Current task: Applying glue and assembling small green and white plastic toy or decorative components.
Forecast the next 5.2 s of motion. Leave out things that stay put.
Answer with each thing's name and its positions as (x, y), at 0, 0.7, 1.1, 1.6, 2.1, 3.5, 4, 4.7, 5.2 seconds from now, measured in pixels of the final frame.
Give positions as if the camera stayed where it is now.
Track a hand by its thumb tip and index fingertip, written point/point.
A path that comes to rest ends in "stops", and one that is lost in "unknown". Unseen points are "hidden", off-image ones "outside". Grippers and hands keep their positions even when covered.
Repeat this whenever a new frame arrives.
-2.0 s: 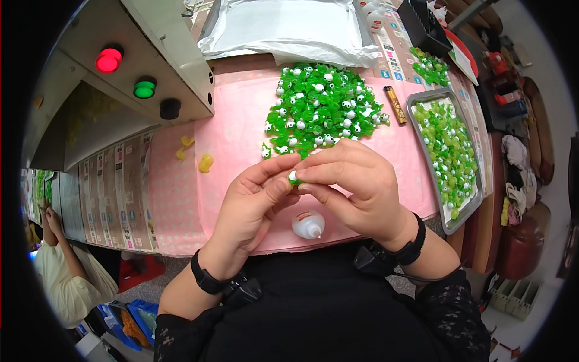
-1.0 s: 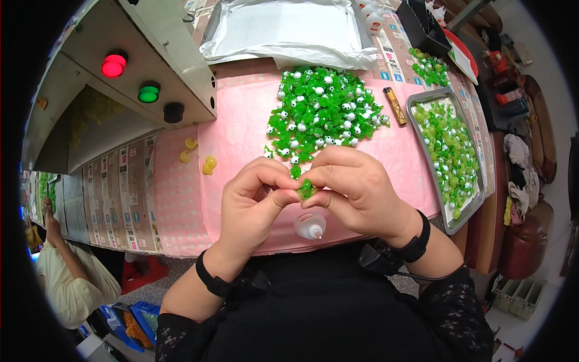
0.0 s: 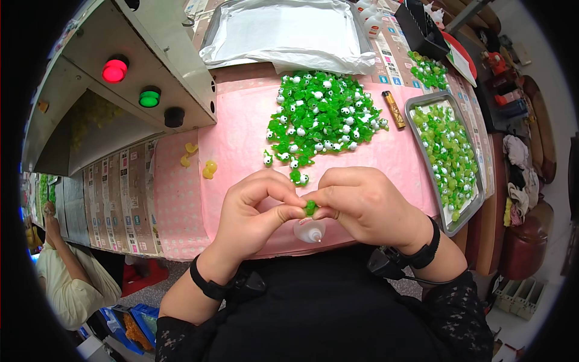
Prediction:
small green and white toy figure: (310, 208) (311, 210) (311, 200) (313, 202) (317, 192) (260, 183) (283, 206) (281, 204) (286, 207)
white plastic glue bottle: (308, 230) (308, 230) (308, 230) (308, 230) (308, 230) (308, 230) (343, 184) (349, 186) (357, 188)
left hand: (303, 213)/(298, 206) (305, 217)/(299, 209) (304, 209)/(299, 200) (308, 209)/(297, 198) (296, 202)/(295, 186) (248, 180)/(256, 168) (274, 206)/(280, 191) (275, 206)/(281, 191) (279, 208)/(287, 191)
right hand: (320, 214)/(311, 204) (321, 215)/(315, 207) (319, 212)/(313, 198) (321, 213)/(317, 198) (318, 210)/(324, 189) (318, 246)/(312, 207) (334, 202)/(331, 173) (340, 199)/(348, 175) (349, 204)/(363, 174)

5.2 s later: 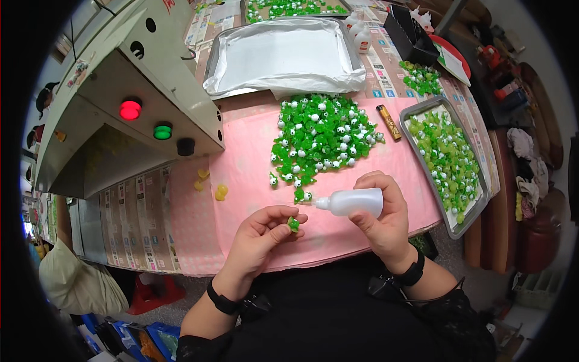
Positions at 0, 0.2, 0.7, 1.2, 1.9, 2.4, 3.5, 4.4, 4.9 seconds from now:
small green and white toy figure: (293, 224) (295, 226) (299, 232) (301, 233) (289, 225) (276, 219) (258, 144) (276, 151) (285, 151)
white plastic glue bottle: (353, 203) (353, 213) (357, 213) (356, 214) (366, 200) (338, 223) (317, 246) stops
left hand: (287, 225)/(294, 209) (287, 227)/(295, 210) (292, 232)/(300, 217) (294, 234)/(303, 219) (280, 221)/(285, 219) (265, 214)/(265, 208) (251, 134)/(248, 128) (267, 140)/(264, 140) (272, 139)/(272, 143)
right hand: (347, 217)/(359, 189) (347, 224)/(358, 197) (351, 217)/(360, 198) (348, 218)/(358, 200) (367, 201)/(372, 184) (335, 239)/(329, 213) (306, 122)/(304, 122) (301, 140)/(301, 134) (308, 142)/(306, 136)

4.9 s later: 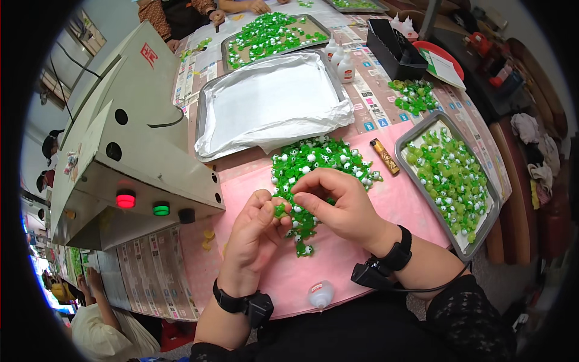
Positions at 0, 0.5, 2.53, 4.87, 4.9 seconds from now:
small green and white toy figure: (280, 209) (286, 208) (306, 200) stops
right hand: (300, 200)/(298, 193) (304, 200)/(303, 195) (312, 199)/(311, 190) stops

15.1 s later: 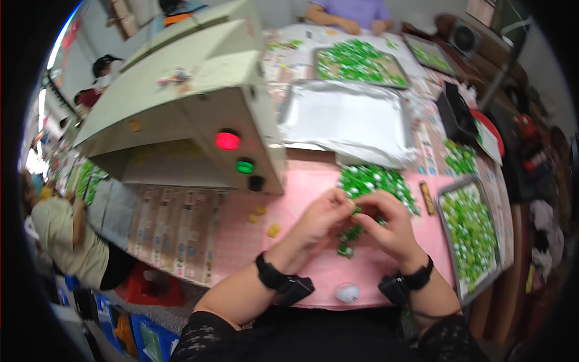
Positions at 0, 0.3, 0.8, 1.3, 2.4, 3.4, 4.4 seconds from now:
small green and white toy figure: hidden hidden hidden hidden hidden (405, 239) (374, 228)
left hand: (351, 203)/(346, 202) (349, 204)/(343, 204) (346, 198)/(345, 201) (340, 194)/(344, 191) (321, 188)/(328, 181) (359, 225)/(360, 212) (360, 227)/(362, 215)
right hand: (359, 218)/(359, 204) (361, 219)/(358, 205) (363, 211)/(359, 205) (376, 203)/(375, 200) (472, 270)/(477, 256) (411, 243)/(404, 230) (380, 240)/(381, 220)

